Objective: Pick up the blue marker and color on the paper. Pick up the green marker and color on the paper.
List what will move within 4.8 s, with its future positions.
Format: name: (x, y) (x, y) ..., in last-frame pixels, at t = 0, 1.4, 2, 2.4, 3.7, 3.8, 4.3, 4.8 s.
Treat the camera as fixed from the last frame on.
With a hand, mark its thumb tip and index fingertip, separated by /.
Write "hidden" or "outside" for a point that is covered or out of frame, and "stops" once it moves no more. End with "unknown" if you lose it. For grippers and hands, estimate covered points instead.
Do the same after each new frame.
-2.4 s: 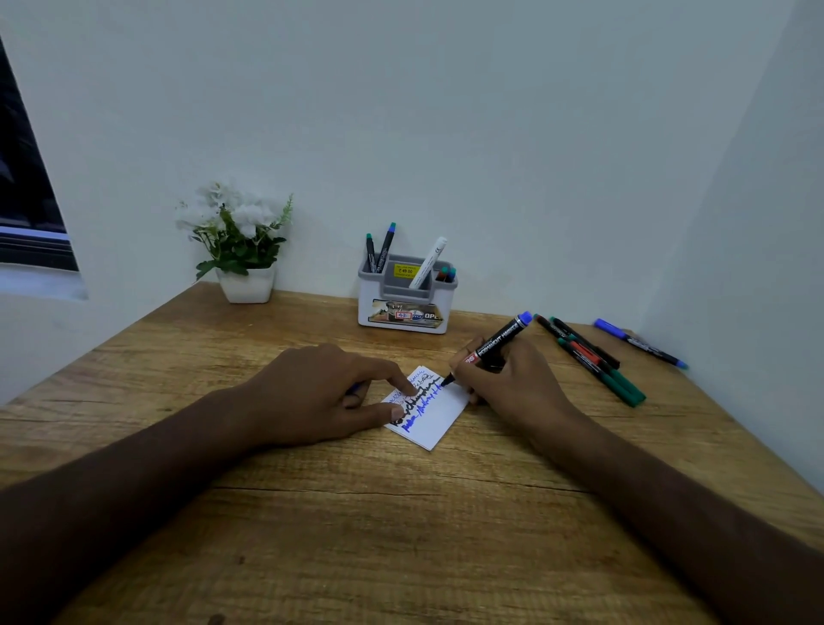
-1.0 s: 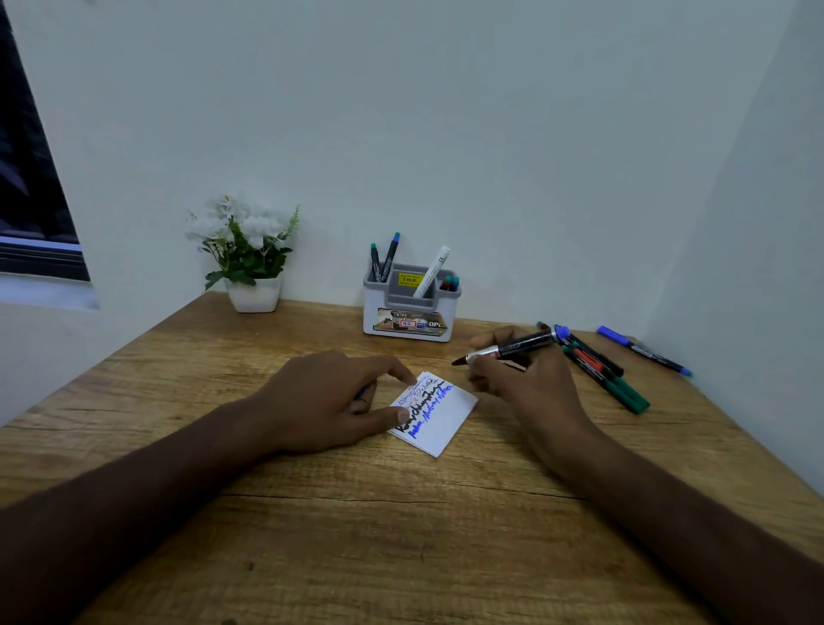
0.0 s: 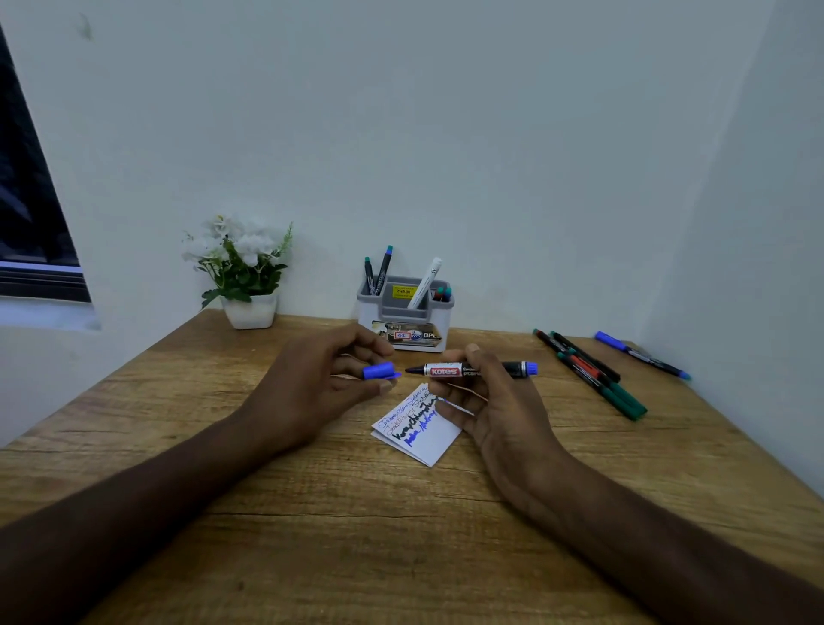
blue marker with black barrel and white-red label: (471, 370) (408, 290) (396, 262) (424, 285) stops
blue marker cap: (379, 371) hidden (398, 299) hidden hidden hidden hidden hidden
green marker with black barrel: (597, 385) (597, 385) (597, 385) (597, 385) (597, 385) (597, 385) (499, 389) (454, 365)
green marker cap: (621, 406) (621, 406) (621, 406) (621, 406) (621, 406) (621, 406) (521, 401) (419, 396)
blue-capped marker with light blue end: (641, 356) (641, 356) (641, 356) (641, 356) (526, 356) stops
black marker with green end: (586, 356) (586, 356) (586, 356) (586, 356) (517, 358) stops
left hand: (388, 390)/(389, 354) (389, 316)/(385, 307) (409, 270)/(383, 270) (407, 257)/(383, 245) (400, 419)/(416, 394) (399, 419)/(415, 394) (401, 421)/(425, 382) (419, 401)/(428, 386)
right hand: (465, 348)/(445, 358) (420, 428)/(413, 394) (426, 436)/(391, 411) (424, 440)/(392, 414) (521, 347)/(522, 342) (510, 367)/(518, 366) (499, 394)/(499, 383) (429, 379)/(421, 375)

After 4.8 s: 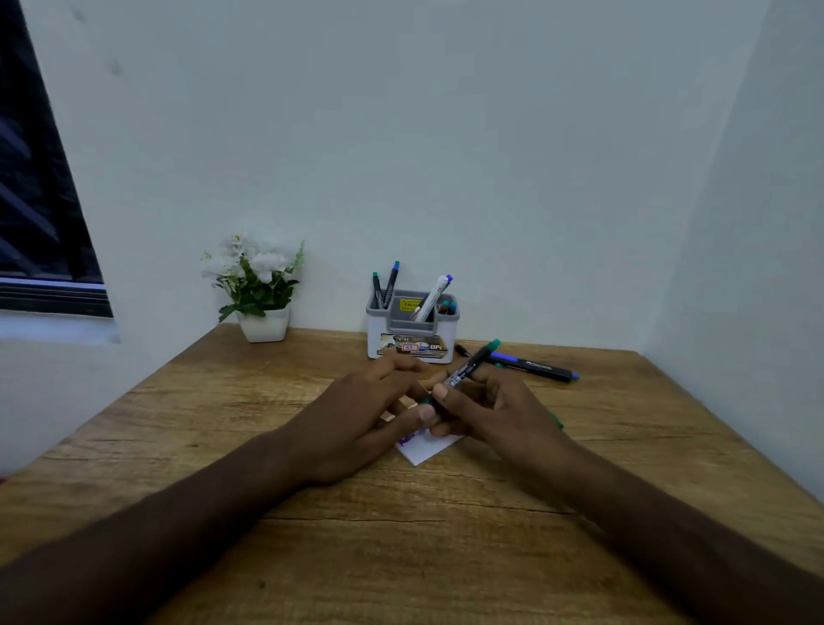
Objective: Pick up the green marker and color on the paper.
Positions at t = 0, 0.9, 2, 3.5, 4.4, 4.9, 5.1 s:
green marker with black barrel: (461, 374) (458, 372) (484, 387) (474, 405) (477, 403) stops
green marker cap: (427, 403) hidden (369, 409) stops
left hand: (428, 408)/(436, 394) (422, 393)/(431, 376) (409, 438)/(407, 413) (410, 435)/(423, 406) stops
right hand: (437, 387)/(430, 383) (448, 369)/(421, 374) (437, 411)/(441, 412) (435, 436)/(438, 438) (439, 427)/(444, 432) stops

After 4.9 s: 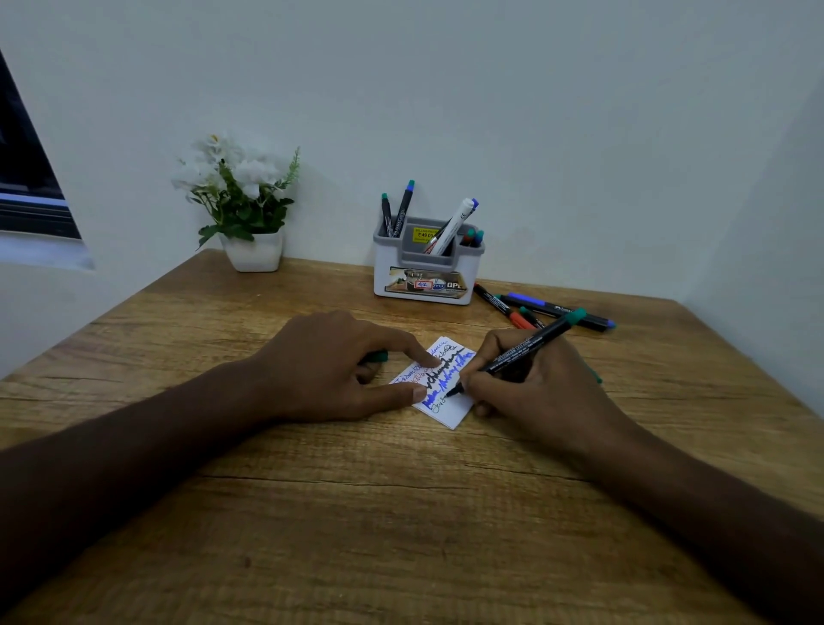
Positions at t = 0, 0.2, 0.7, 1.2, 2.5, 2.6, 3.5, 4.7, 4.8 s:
green marker with black barrel: (518, 352) (518, 351) (523, 349) (522, 349) (535, 321) (522, 331) (487, 351) (373, 186) (369, 156)
green marker cap: (375, 357) (375, 357) (376, 356) (376, 357) (376, 356) (377, 350) (389, 345) (385, 226) (385, 217)
left hand: (425, 384)/(440, 349) (423, 385)/(439, 350) (427, 385)/(441, 350) (425, 386)/(440, 349) (428, 384)/(443, 342) (431, 387)/(442, 322) (421, 382)/(431, 315) (385, 211)/(390, 244) (385, 159)/(405, 197)
right hand: (463, 376)/(469, 381) (463, 376)/(469, 381) (466, 369)/(471, 375) (468, 370)/(471, 375) (485, 327)/(484, 338) (474, 342)/(470, 340) (475, 341)/(451, 346) (429, 373)/(439, 345) (424, 376)/(430, 359)

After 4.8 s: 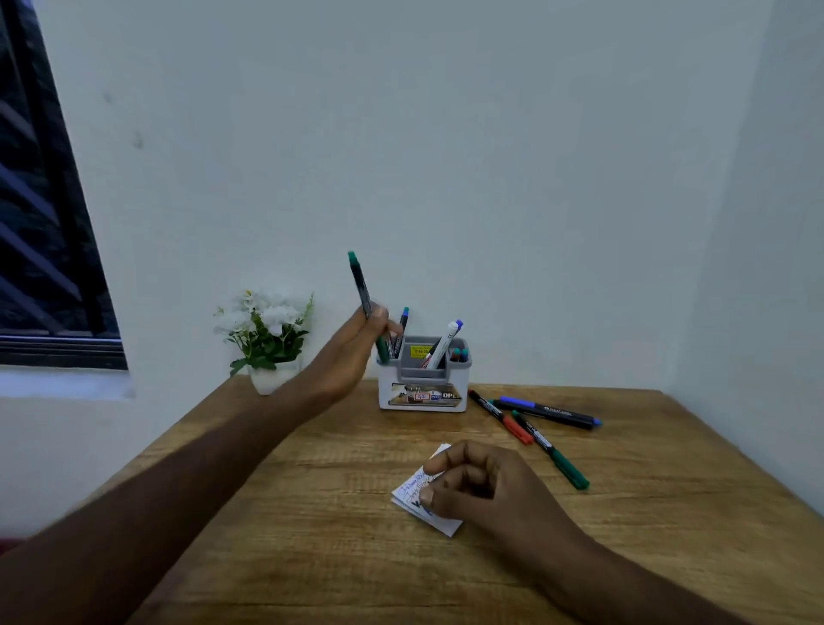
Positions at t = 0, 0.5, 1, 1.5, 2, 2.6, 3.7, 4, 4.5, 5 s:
folded white paper with writing: (430, 494) (430, 494) (430, 494) (447, 493) (443, 512) (427, 526) (421, 516) stops
green marker with black barrel: (367, 305) (377, 322) (386, 338) stops
green marker with black barrel: (548, 448) (548, 448) (548, 448) (547, 442) (480, 452) (472, 449) (508, 453) (494, 456) (491, 462) (493, 454)
green marker cap: (570, 470) (570, 470) (570, 470) (505, 474) (428, 477) (433, 471) (380, 487) stops
left hand: (379, 307)/(397, 332) (387, 322)/(375, 338) (413, 433)/(430, 411) (441, 506)/(457, 448) (456, 477)/(458, 487) (445, 481)/(449, 487) (426, 526)/(441, 466) (425, 546)/(441, 465) stops
right hand: (420, 492)/(426, 474) (422, 493)/(425, 482) (420, 496)/(425, 486) (558, 450)/(568, 449) (442, 459)/(443, 457) (454, 430)/(421, 422) (461, 470)/(464, 462) (453, 474)/(453, 482) (450, 486)/(448, 490) (455, 478)/(453, 484)

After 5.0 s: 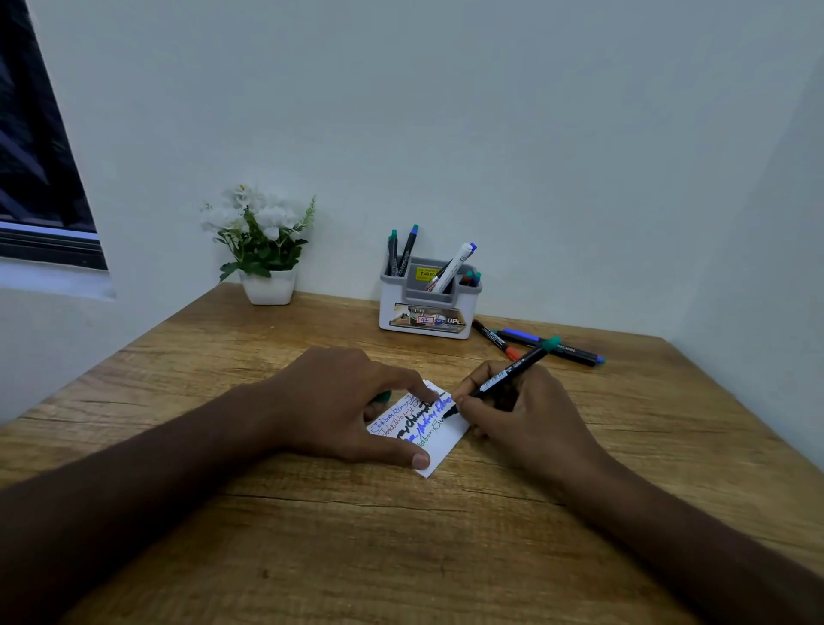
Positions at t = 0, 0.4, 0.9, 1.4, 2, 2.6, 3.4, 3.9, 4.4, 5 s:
green marker with black barrel: (502, 376) (503, 375) (507, 372) (519, 365) (495, 370) (503, 368) (475, 378) (478, 388) (400, 271) (476, 241)
green marker cap: (381, 397) (382, 396) (382, 397) (382, 396) (387, 333) (393, 343) (400, 366) (429, 384) (413, 313) hidden
left hand: (430, 460)/(449, 384) (430, 460)/(449, 384) (430, 459)/(446, 385) (429, 458)/(449, 383) (389, 352)/(408, 338) (397, 355)/(414, 333) (400, 380)/(424, 358) (439, 389)/(445, 382) (413, 303)/(401, 281) (485, 251)/(471, 239)
right hand: (459, 397)/(457, 402) (461, 396)/(454, 396) (469, 393)/(461, 398) (478, 384)/(474, 378) (464, 350)/(428, 371) (477, 346)/(439, 364) (474, 370)/(445, 373) (448, 387)/(446, 383) (426, 410)/(434, 394) (431, 405)/(433, 398)

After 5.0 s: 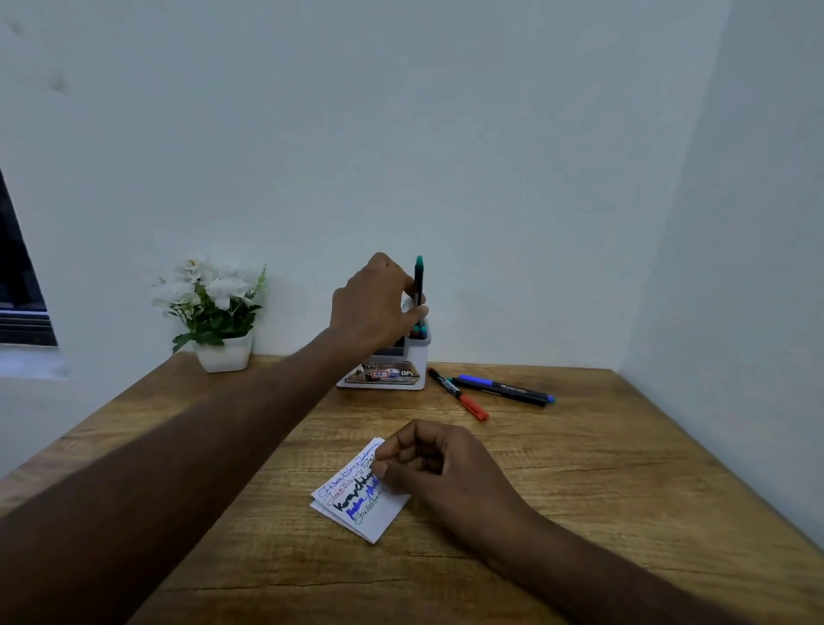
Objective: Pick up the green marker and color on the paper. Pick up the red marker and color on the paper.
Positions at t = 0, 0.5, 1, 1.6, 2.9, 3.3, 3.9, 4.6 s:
green marker with black barrel: (418, 296) (418, 328) stops
red marker with black barrel and green end: (458, 394) (458, 394) (462, 399) (453, 385) (411, 415) (439, 424) (430, 453) (432, 450)
red marker cap: (474, 408) (474, 408) (477, 415) (427, 428) (318, 465) stops
left hand: (428, 305)/(415, 294) (387, 386)/(404, 379) (375, 486)/(390, 453) (393, 470)/(398, 437) (355, 481)/(379, 440) (360, 483)/(380, 446) (360, 491)/(373, 448) (359, 490)/(374, 448)
right hand: (377, 466)/(378, 459) (381, 469)/(378, 462) (454, 416)/(465, 409) (432, 399)/(443, 400) (424, 393)/(387, 409) (408, 453)/(393, 452) (380, 492)/(380, 482) (383, 487)/(383, 488)

